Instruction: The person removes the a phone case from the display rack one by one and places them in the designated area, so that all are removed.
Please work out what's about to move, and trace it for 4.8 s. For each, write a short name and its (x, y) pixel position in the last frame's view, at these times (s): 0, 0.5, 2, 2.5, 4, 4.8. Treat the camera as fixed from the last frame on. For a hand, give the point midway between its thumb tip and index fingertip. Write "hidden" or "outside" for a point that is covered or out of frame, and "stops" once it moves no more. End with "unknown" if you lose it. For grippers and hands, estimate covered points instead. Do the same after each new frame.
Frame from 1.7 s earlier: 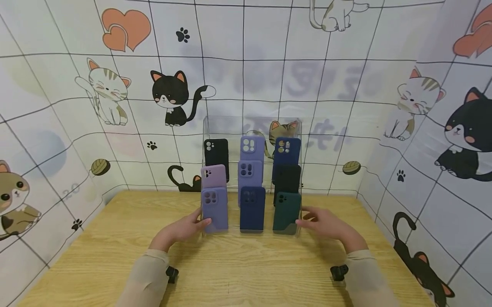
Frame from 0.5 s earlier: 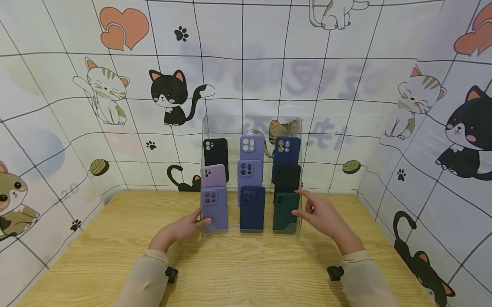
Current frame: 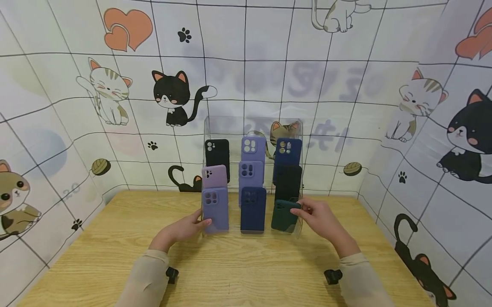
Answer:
dark green phone case: (286, 216) (286, 211) (283, 208) (249, 239) (200, 273) (197, 272)
right hand: (296, 212) (303, 207) (297, 202) (261, 226) (213, 254) (212, 252)

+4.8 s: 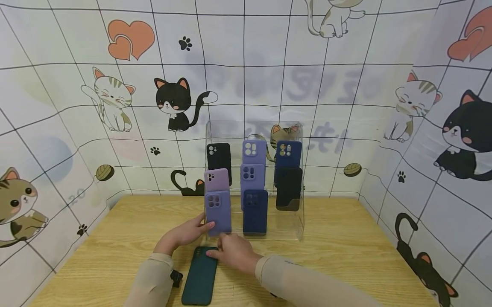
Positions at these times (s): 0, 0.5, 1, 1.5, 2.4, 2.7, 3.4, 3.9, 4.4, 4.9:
navy blue phone case: (255, 211) (255, 211) (255, 211) (255, 211) (254, 212) (256, 211) (261, 202) (260, 202) (248, 217) (238, 239)
right hand: (215, 254) (218, 228) (255, 200) (263, 202) (264, 205) (265, 202) (270, 191) (271, 189) (261, 201) (250, 223)

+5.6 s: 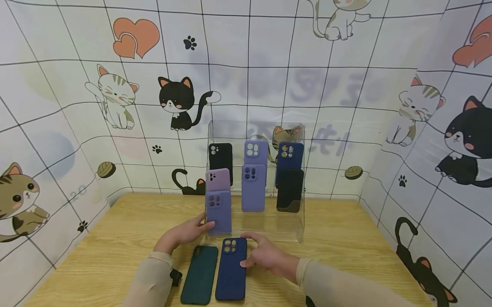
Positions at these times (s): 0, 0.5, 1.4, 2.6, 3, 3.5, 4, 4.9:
right hand: (243, 250) (242, 253) (243, 252) (271, 198) (275, 192) (251, 190) (234, 197) (227, 202)

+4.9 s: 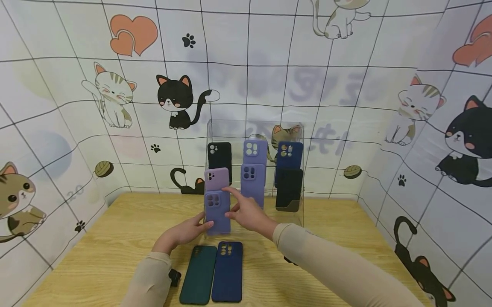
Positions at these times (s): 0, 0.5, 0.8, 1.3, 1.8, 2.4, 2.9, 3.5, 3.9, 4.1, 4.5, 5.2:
lavender phone case: (218, 211) (218, 214) (218, 214) (218, 213) (221, 202) (249, 241) (258, 267) (256, 269) stops
right hand: (226, 202) (226, 204) (226, 205) (229, 204) (232, 192) (258, 222) (265, 247) (264, 251) (263, 250) (263, 251) (265, 253) (269, 215)

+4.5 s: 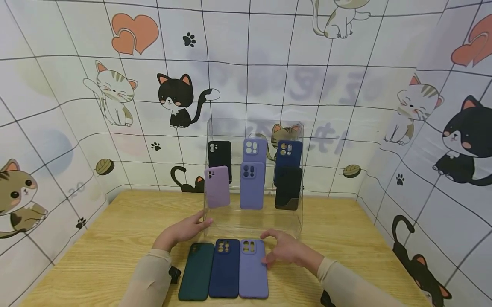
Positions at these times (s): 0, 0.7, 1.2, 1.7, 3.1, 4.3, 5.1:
black phone case: (288, 188) (288, 188) (288, 188) (288, 188) (282, 189) (286, 177) (284, 244)
right hand: (264, 251) (269, 213) (291, 179) (300, 171) (292, 177) (303, 165) (298, 226)

